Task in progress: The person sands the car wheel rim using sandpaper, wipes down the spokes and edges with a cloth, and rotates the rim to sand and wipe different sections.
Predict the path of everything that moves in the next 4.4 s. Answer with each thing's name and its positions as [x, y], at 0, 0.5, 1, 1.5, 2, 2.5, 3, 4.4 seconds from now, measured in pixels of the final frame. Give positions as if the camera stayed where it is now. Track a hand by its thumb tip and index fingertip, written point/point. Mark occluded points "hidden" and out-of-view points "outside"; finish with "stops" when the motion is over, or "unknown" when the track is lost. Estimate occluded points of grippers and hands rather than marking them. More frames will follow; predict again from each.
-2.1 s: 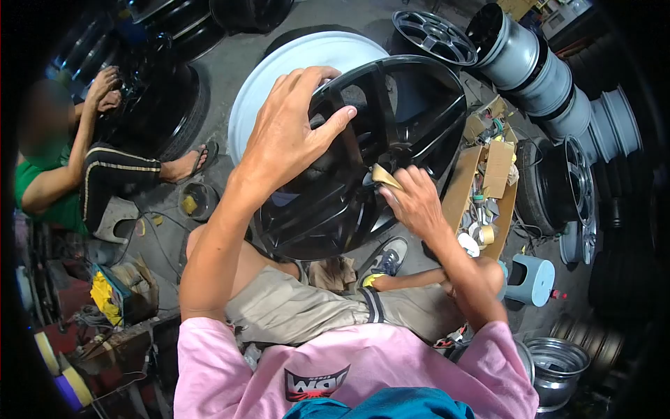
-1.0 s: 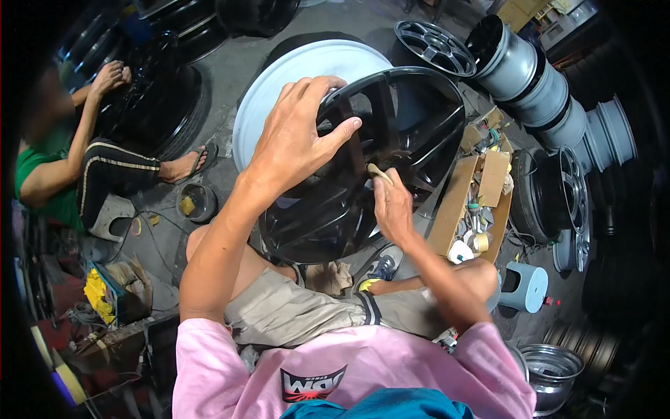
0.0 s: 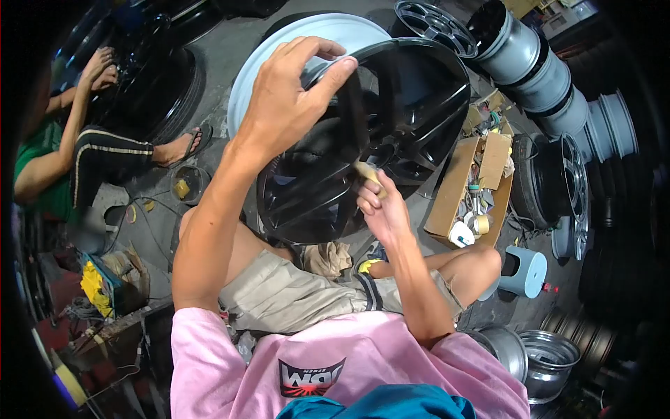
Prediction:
black five double-spoke wheel rim: [381, 155] [370, 158] [373, 160] [392, 157] [395, 155] [403, 156] [407, 150] [363, 112]
folded tan sandpaper: [368, 174] [360, 170] [362, 175] [373, 179] [372, 177] [396, 165] [406, 173] [460, 143]
left hand: [348, 65]/[337, 54] [350, 77]/[334, 59] [348, 81]/[331, 58] [357, 99]/[341, 53] [356, 100]/[343, 55] [356, 104]/[343, 51] [355, 104]/[347, 52] [267, 31]/[250, 40]
right hand: [377, 170]/[359, 171] [363, 167]/[352, 170] [357, 184]/[356, 178] [373, 192]/[373, 186] [377, 177]/[366, 183] [392, 176]/[396, 171] [403, 183]/[404, 177] [456, 143]/[452, 153]

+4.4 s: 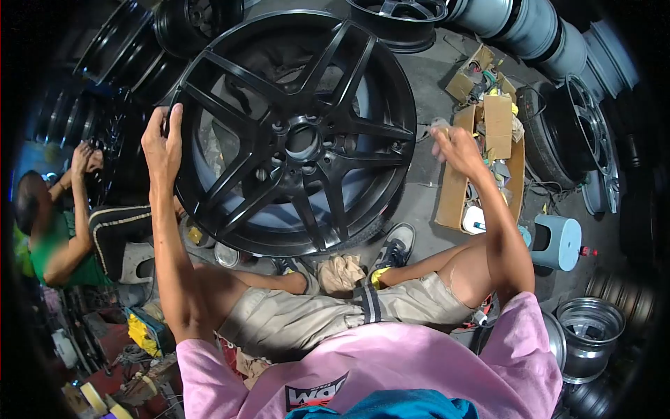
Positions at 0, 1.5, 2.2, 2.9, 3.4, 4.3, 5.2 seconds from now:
folded tan sandpaper: [438, 128] [427, 98] [443, 132] [489, 189] [485, 258] [361, 384] [182, 332]
left hand: [178, 106]/[173, 117] [211, 124]/[205, 139] [216, 120]/[204, 138] outside outside [335, 399]/[329, 390] [185, 349]/[187, 349]
right hand: [431, 131]/[433, 141] [401, 97]/[429, 113] [418, 130]/[439, 150] [469, 182]/[472, 178] [467, 254]/[467, 243] [339, 391]/[341, 381] [370, 130]/[379, 123]

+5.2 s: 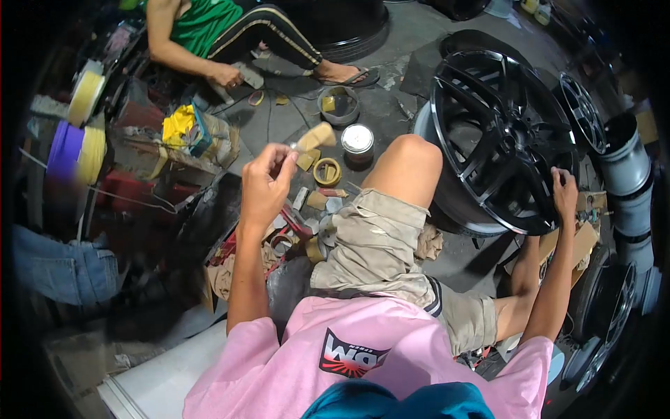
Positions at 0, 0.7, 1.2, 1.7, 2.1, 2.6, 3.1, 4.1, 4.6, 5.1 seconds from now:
folded tan sandpaper: [315, 137] [316, 199] hidden hidden hidden hidden hidden hidden hidden hidden
left hand: [293, 155]/[291, 158] [311, 202]/[307, 202] [330, 199]/[334, 193] [337, 127]/[340, 135] [486, 168]/[482, 173] [512, 243]/[514, 236] [509, 251]/[523, 214] [446, 129]/[437, 152] [430, 96]/[433, 137] [441, 120]/[429, 142]
right hand: [556, 168]/[557, 170] [552, 161]/[556, 174] [555, 175]/[556, 165] [580, 192]/[573, 189] [529, 262]/[523, 263] [504, 248]/[505, 248] [509, 234]/[509, 234] [554, 161]/[550, 180] stops

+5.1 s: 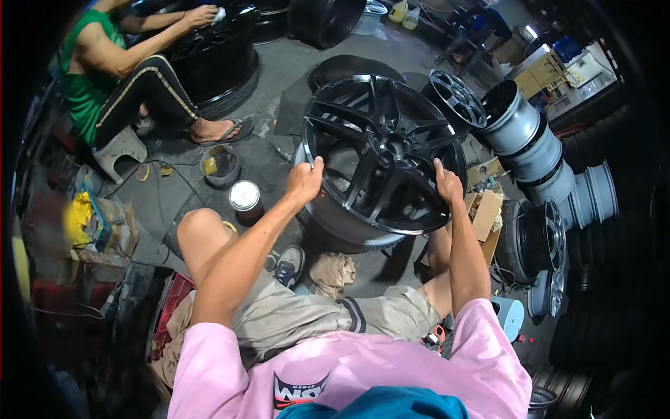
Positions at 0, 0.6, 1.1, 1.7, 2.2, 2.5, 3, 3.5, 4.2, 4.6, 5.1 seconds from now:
black five double-spoke wheel rim: [393, 149] [395, 148] [395, 149] [331, 125] stops
small dark gray sandpaper: hidden hidden hidden hidden hidden hidden hidden hidden hidden [229, 162] [243, 162]
left hand: [319, 157]/[312, 181] [321, 102]/[307, 124] [311, 103]/[296, 122] [323, 87]/[311, 108] [326, 84]/[312, 103] [259, 83]/[250, 113] [335, 132]/[328, 137] [389, 189]/[383, 183] [327, 102]/[316, 120] [324, 99]/[327, 111] [347, 115]/[349, 119]
right hand: [438, 158]/[437, 173] [415, 187]/[419, 202] [432, 195]/[430, 195] [432, 229]/[433, 234] [428, 221]/[429, 223] [420, 218]/[421, 221] [285, 256]/[284, 258] [216, 207]/[220, 207] [231, 165]/[234, 166] [226, 163]/[230, 161] [239, 166]/[244, 165]

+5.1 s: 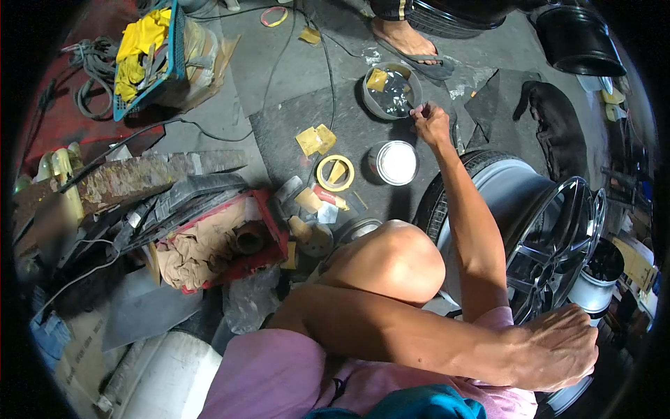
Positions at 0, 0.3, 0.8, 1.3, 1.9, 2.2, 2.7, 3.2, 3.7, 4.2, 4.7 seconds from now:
small dark gray sandpaper: [418, 111] [418, 102] [415, 116] [447, 151] [399, 296] [416, 316] [446, 353] [450, 368] [453, 383] [446, 375] [475, 369]
beige cloth: [399, 279] [399, 279] [399, 279] [399, 279] [397, 280] [403, 286] [433, 331] [445, 346] [475, 356] [558, 328] [535, 296]
left hand: [569, 365]/[568, 351] [570, 368]/[570, 354] [566, 364]/[565, 350] [545, 335]/[536, 319] [526, 287]/[511, 272] [502, 352]/[498, 335] [434, 345]/[447, 335] [454, 366]/[457, 356] [513, 371]/[505, 363] [530, 368]/[545, 358] [493, 352]/[521, 334]
right hand: [411, 112]/[415, 115] [415, 106]/[420, 101] [410, 114]/[412, 111] [438, 143]/[445, 142] [394, 302]/[397, 296] [395, 294]/[401, 290] [454, 354]/[451, 348] [451, 368]/[451, 362] [453, 387]/[454, 380] [449, 376]/[451, 373] [485, 365]/[483, 363]

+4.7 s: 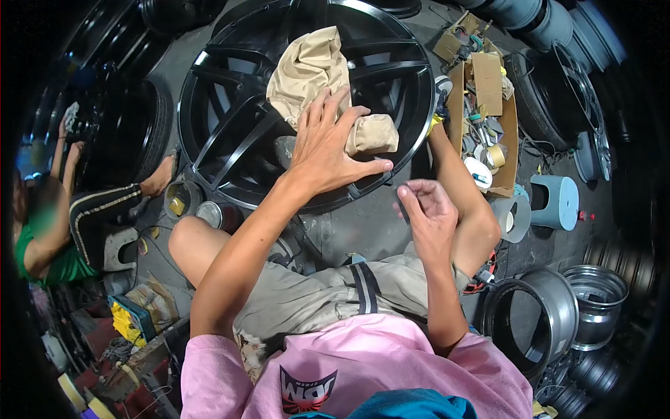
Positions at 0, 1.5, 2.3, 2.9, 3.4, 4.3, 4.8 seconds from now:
small dark gray sandpaper: [403, 206] [378, 154] [386, 168] [377, 155] [390, 192] [421, 206] [404, 187]
beige cloth: [322, 89] [269, 77] [284, 68] [290, 64] [340, 122] [477, 239] [402, 249]
left hand: [385, 167]/[366, 112] [351, 118]/[342, 84] [351, 117]/[342, 81] [353, 117]/[343, 83] [365, 160]/[368, 116] [370, 166]/[381, 135] [380, 289]/[382, 263]
right hand: [401, 188]/[404, 187] [381, 157]/[393, 164] [387, 167]/[398, 173] [382, 156]/[394, 159] [402, 195]/[413, 200] [421, 197]/[422, 197] [395, 184]/[394, 182]

